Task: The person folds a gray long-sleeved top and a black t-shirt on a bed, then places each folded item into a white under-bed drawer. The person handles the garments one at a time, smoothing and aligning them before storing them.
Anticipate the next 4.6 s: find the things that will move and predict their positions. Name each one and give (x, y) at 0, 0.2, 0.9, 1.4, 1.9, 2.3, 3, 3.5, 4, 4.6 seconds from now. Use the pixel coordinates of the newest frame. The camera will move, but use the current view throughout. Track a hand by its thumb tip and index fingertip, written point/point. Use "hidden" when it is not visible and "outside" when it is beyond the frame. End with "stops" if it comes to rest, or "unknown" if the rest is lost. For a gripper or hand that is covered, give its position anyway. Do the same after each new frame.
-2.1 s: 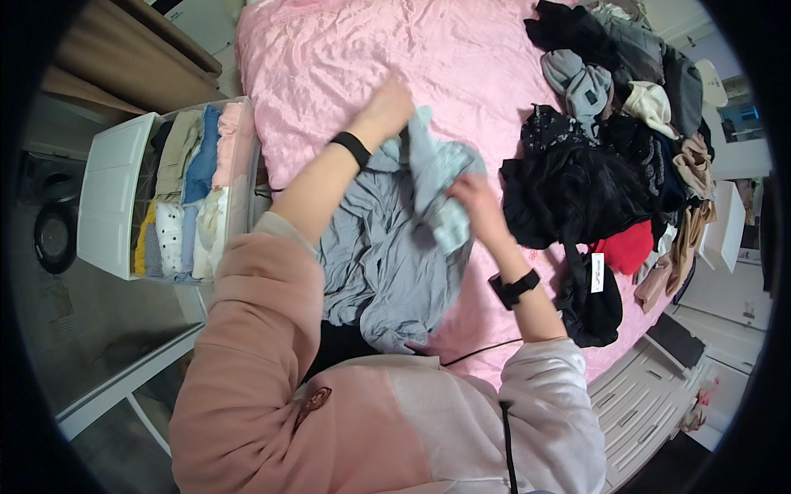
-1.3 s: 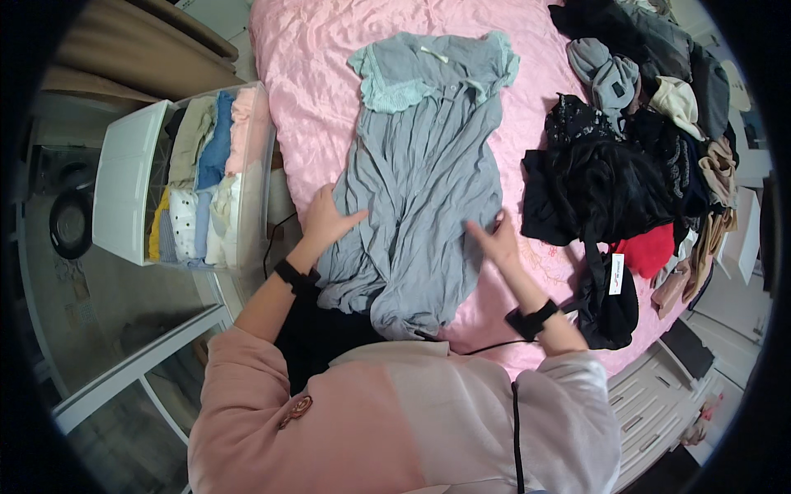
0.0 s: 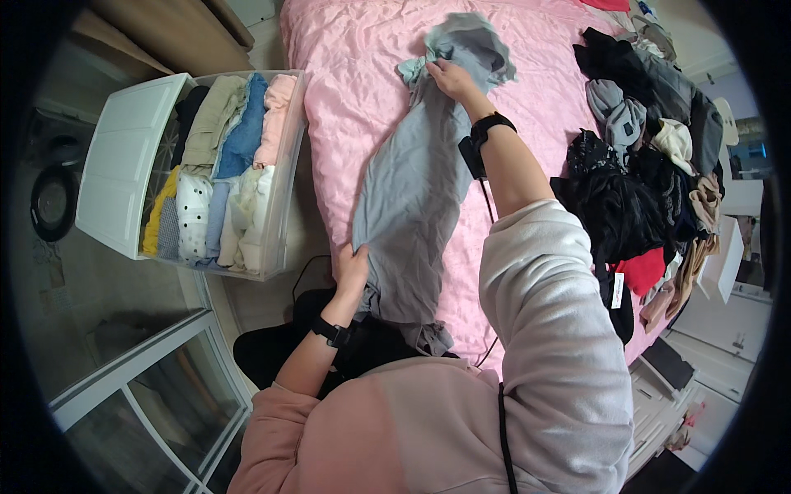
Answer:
gray top with mint lace trim: (418, 191) (424, 186) (461, 193) (459, 190) (465, 218) (455, 222) (472, 180) (471, 193) (467, 217) (431, 199)
left hand: (368, 243)/(366, 243) (394, 257)/(363, 243) (492, 323)/(499, 303) (440, 89)/(410, 63) (399, 136)/(405, 136) (429, 134)/(423, 113) (398, 255)/(416, 219) (392, 240)/(395, 230) (434, 283)/(445, 251) (417, 235)/(409, 235)
right hand: (432, 69)/(444, 58) (452, 69)/(485, 57) (547, 111)/(544, 112) (533, 103)/(538, 106) (555, 226)/(546, 213) (525, 159)/(528, 138) (507, 271)/(507, 236) (521, 262)/(540, 230) (507, 232)/(519, 228) (421, 228)/(431, 189)

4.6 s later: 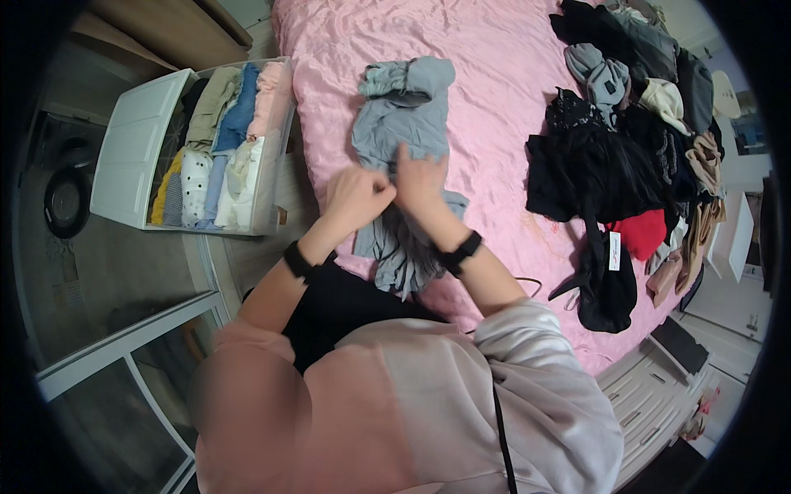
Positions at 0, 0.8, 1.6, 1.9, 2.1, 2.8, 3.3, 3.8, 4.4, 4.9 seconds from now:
gray top with mint lace trim: (403, 154) (407, 158) (405, 151) (405, 152) (407, 154) (398, 163) (403, 183) (404, 185) (227, 142) (178, 142)
left hand: (388, 185)/(382, 187) (364, 182)/(397, 161) (380, 204)/(381, 209) (413, 250)/(418, 202) (402, 240)/(419, 189) (419, 206)/(414, 163) (388, 224)/(373, 191) (412, 230)/(409, 190) (242, 175)/(226, 158) (173, 171)/(166, 161)
right hand: (398, 185)/(406, 148) (444, 220)/(414, 199) (436, 194)/(435, 188) (437, 198)/(443, 191) (441, 195)/(457, 179) (419, 139)/(409, 125) (422, 222)/(408, 198) (441, 225)/(427, 207) (242, 157)/(242, 108) (186, 144)/(190, 114)

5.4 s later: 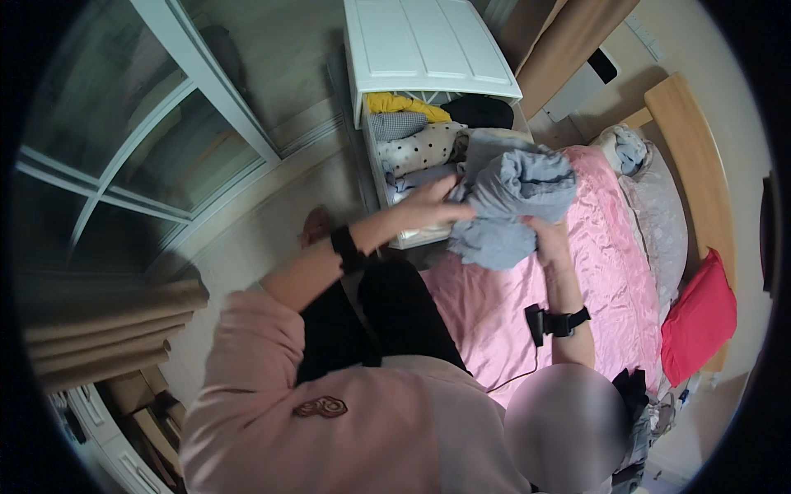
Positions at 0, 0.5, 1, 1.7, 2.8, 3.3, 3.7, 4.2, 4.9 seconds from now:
gray top with mint lace trim: (513, 198) (463, 157) (532, 156) (407, 119) (412, 110) (405, 126) (405, 131) (407, 129) (416, 102)
left hand: (471, 205)/(466, 177) (427, 115)/(403, 103) (431, 138)/(405, 126) (414, 171)/(413, 139) (422, 115)/(402, 114) (408, 114)/(397, 109) (407, 118)/(392, 116) (402, 115)/(386, 109) (373, 207)/(373, 187)
right hand: (523, 215)/(530, 189) (487, 163)/(478, 131) (557, 164)/(549, 129) (427, 114)/(416, 99) (406, 122)/(404, 113) (403, 112)/(413, 102) (403, 114)/(413, 110) (410, 109)/(423, 109) (515, 190)/(518, 170)

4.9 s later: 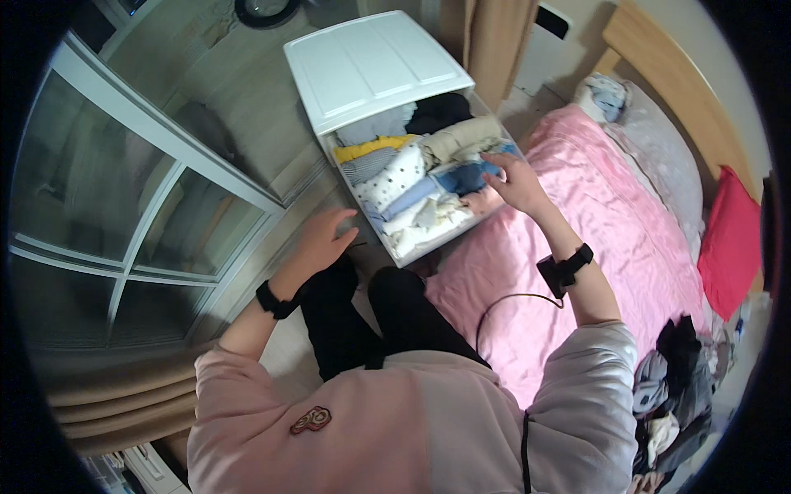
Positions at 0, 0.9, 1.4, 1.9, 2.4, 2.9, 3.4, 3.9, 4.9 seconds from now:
left hand: (355, 232)/(352, 214) (277, 220)/(279, 214) (205, 154)/(215, 150) (178, 239)/(195, 238) outside unknown
right hand: (485, 177)/(484, 157) (510, 287)/(513, 279) (500, 385)/(505, 380) outside outside outside outside unknown

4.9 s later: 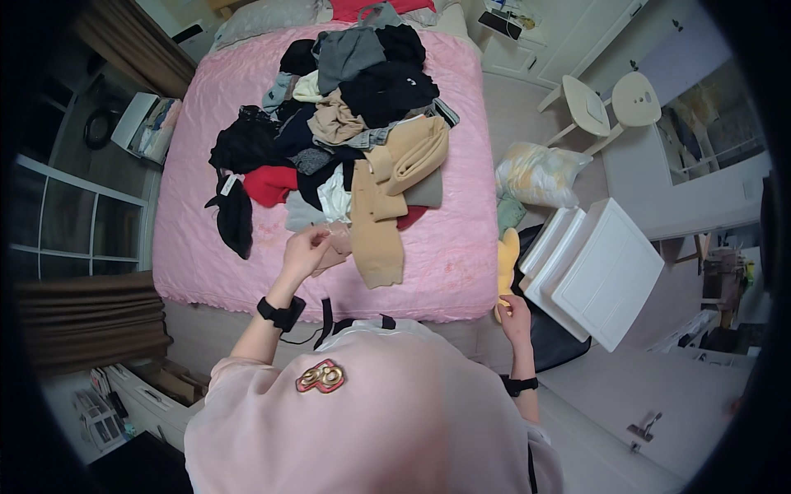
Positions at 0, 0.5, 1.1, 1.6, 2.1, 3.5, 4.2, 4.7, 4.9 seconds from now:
black t-shirt with colorful lettering: (389, 91) (389, 91) (389, 91) (389, 91) (408, 90) (285, 248) (246, 243) (325, 301) (366, 314)
plain black garment: hidden hidden (359, 113) (342, 132) (364, 139) stops
left hand: (329, 241)/(326, 234) (374, 175)/(362, 152) (393, 131)/(382, 127) (392, 129)/(391, 97) (396, 115)/(403, 106) (153, 254)/(173, 248) (102, 265)/(106, 256) (293, 309)/(277, 240) (323, 327)/(332, 275)
right hand: (500, 307)/(504, 297) (520, 309)/(523, 301) (511, 346)/(514, 339) (512, 315)/(514, 307) (510, 346)/(513, 339) (381, 138)/(394, 121) (429, 136)/(410, 127) (286, 331)/(270, 314) (371, 261)/(328, 231)

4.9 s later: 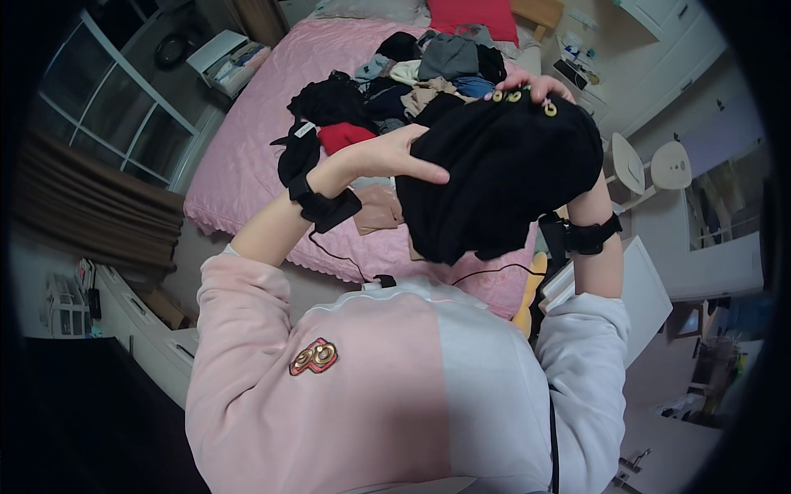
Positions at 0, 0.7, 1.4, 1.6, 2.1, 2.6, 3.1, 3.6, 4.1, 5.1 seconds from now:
black t-shirt with colorful lettering: (494, 173) (484, 156) (484, 180) (433, 219) (428, 250) (442, 256) (449, 249) (331, 178) (187, 199) (119, 165)
left hand: (449, 182)/(459, 155) (424, 118)/(414, 110) (376, 138)/(365, 138) (372, 201)/(366, 202) (371, 256)/(346, 253) (386, 311)/(371, 272) (406, 294)/(378, 251) (222, 172)/(217, 154) (126, 207)/(126, 217) (95, 178)/(103, 179)
right hand: (534, 106)/(511, 85) (580, 112)/(570, 99) (571, 173)/(554, 135) (532, 272)/(515, 264) (487, 281)/(513, 274) (509, 283)/(475, 203) (524, 266)/(536, 232) (414, 67)/(399, 46) (236, 94)/(232, 85) (131, 104)/(132, 108)

